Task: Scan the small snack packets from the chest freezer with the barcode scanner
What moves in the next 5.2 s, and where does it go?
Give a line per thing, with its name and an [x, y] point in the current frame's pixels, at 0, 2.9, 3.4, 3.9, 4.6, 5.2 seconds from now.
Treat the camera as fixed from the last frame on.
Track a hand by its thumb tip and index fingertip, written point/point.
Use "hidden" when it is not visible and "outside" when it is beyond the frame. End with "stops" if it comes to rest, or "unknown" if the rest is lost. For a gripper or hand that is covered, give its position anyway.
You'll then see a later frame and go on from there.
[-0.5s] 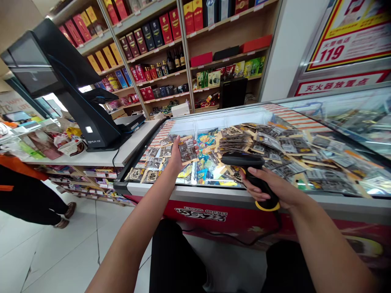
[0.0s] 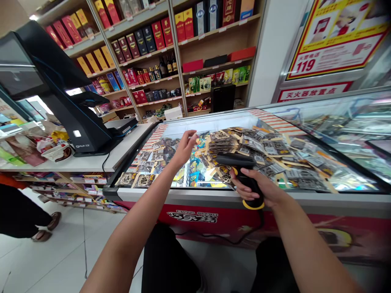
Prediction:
small black and tan snack packet: hidden [189, 147] [196, 151] [191, 145] [222, 132] [224, 133]
left hand: [196, 135]/[198, 133] [188, 144]/[188, 141] [194, 156]/[196, 146] [185, 145]/[188, 139] [226, 136]/[227, 130] [160, 148]/[157, 144]

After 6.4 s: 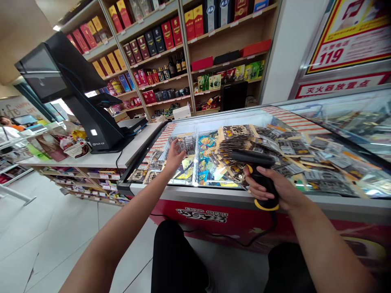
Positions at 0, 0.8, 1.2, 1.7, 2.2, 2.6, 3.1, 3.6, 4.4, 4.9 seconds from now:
black and yellow barcode scanner: [259, 171] [252, 174] [269, 169] [280, 165] [279, 164] [276, 164] [276, 164] [256, 172] stops
small black and tan snack packet: [186, 145] [193, 151] [198, 156] [238, 139] [249, 117] [248, 128] [237, 132] stops
small black and tan snack packet: hidden hidden hidden hidden hidden hidden hidden hidden [170, 145] [175, 156]
left hand: [186, 149]/[181, 139] [195, 154]/[185, 144] [199, 159]/[210, 152] [228, 151]/[244, 142] [239, 119]/[256, 114] [246, 125]/[253, 121] [231, 111]/[236, 117] [171, 154]/[166, 149] [172, 145]/[177, 146] [181, 164]/[175, 150]
right hand: [253, 167]/[248, 175] [242, 170]/[242, 178] [267, 164]/[258, 171] [279, 160]/[270, 164] [277, 160]/[268, 164] [275, 159]/[267, 164] [275, 160]/[266, 164] [251, 169]/[248, 174] stops

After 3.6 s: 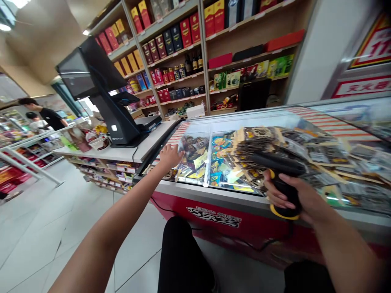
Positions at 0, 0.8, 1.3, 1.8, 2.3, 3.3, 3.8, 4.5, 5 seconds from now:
black and yellow barcode scanner: [280, 179] [281, 178] [281, 179] [257, 181] [239, 177] [236, 176] [230, 175] [229, 178] [222, 173]
small black and tan snack packet: hidden [184, 144] [189, 155] [193, 153] stops
left hand: [185, 153]/[179, 147] [187, 143]/[191, 145] [194, 164]/[189, 149] [193, 149]/[190, 147] [188, 147]/[185, 146] stops
right hand: [274, 175]/[269, 180] [272, 174]/[268, 180] [272, 176]/[267, 182] [245, 181]/[248, 188] [228, 173]/[237, 182] [225, 173]/[235, 183] [219, 171]/[227, 179] [217, 173]/[225, 180] [210, 168]/[217, 175]

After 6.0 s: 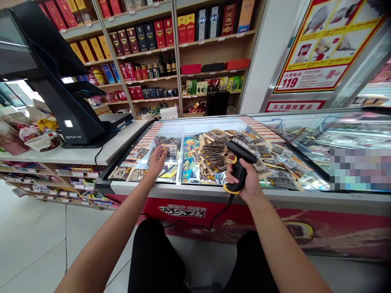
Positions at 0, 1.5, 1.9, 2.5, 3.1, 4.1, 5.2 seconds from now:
black and yellow barcode scanner: [239, 163] hidden [271, 199] [221, 189] [205, 174] [210, 177] hidden
small black and tan snack packet: [167, 151] [254, 152] hidden hidden hidden hidden hidden
small black and tan snack packet: [137, 174] [137, 174] [137, 174] [143, 177] [152, 154] [160, 154] hidden
left hand: [168, 151]/[166, 147] [254, 163]/[257, 160] [195, 161]/[198, 157] [155, 183]/[156, 168] [138, 143]/[158, 146] [150, 149]/[164, 150] [234, 189]/[241, 173]

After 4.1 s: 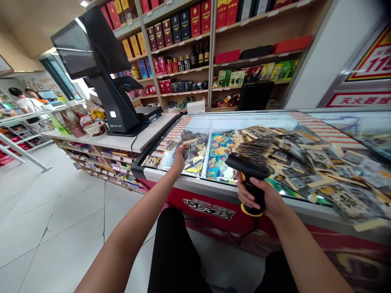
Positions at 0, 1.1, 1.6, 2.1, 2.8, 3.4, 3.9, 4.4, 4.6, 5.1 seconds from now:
black and yellow barcode scanner: [250, 179] hidden hidden [257, 184] [227, 174] [226, 175] [316, 218] outside [379, 256] [258, 196]
small black and tan snack packet: [152, 162] [152, 162] [157, 159] [159, 157] [178, 147] [179, 148] [219, 160] [284, 163] hidden hidden
left hand: [182, 142]/[195, 144] [278, 198]/[292, 181] [176, 162]/[174, 153] [168, 155]/[169, 152] [169, 142]/[180, 141] [170, 141]/[179, 141] [222, 170]/[225, 157] [302, 185]/[299, 169] [288, 191]/[291, 172] [171, 147]/[168, 143]

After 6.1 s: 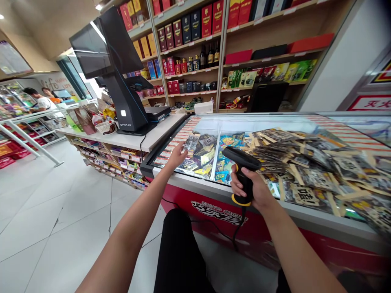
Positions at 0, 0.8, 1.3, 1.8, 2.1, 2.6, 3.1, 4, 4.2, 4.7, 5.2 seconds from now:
black and yellow barcode scanner: [243, 171] [258, 176] outside outside outside [366, 220] [224, 163] [229, 171] [229, 171] [216, 160] [192, 152]
small black and tan snack packet: [191, 144] [196, 146] [298, 168] hidden hidden hidden hidden hidden hidden hidden hidden
left hand: [187, 150]/[189, 143] [190, 150]/[194, 145] [285, 179]/[306, 177] [321, 187]/[323, 170] [280, 191]/[283, 185] [221, 164]/[226, 166] [202, 160]/[201, 159] [219, 175]/[214, 161] [227, 187]/[225, 185] [224, 163]/[224, 163] [189, 148]/[196, 154]
right hand: [239, 168]/[233, 172] [257, 175]/[247, 177] outside outside outside [355, 232]/[334, 220] [225, 175]/[225, 166] [250, 184]/[255, 162] [234, 185]/[238, 169] [222, 183]/[226, 166] [266, 145]/[276, 133]

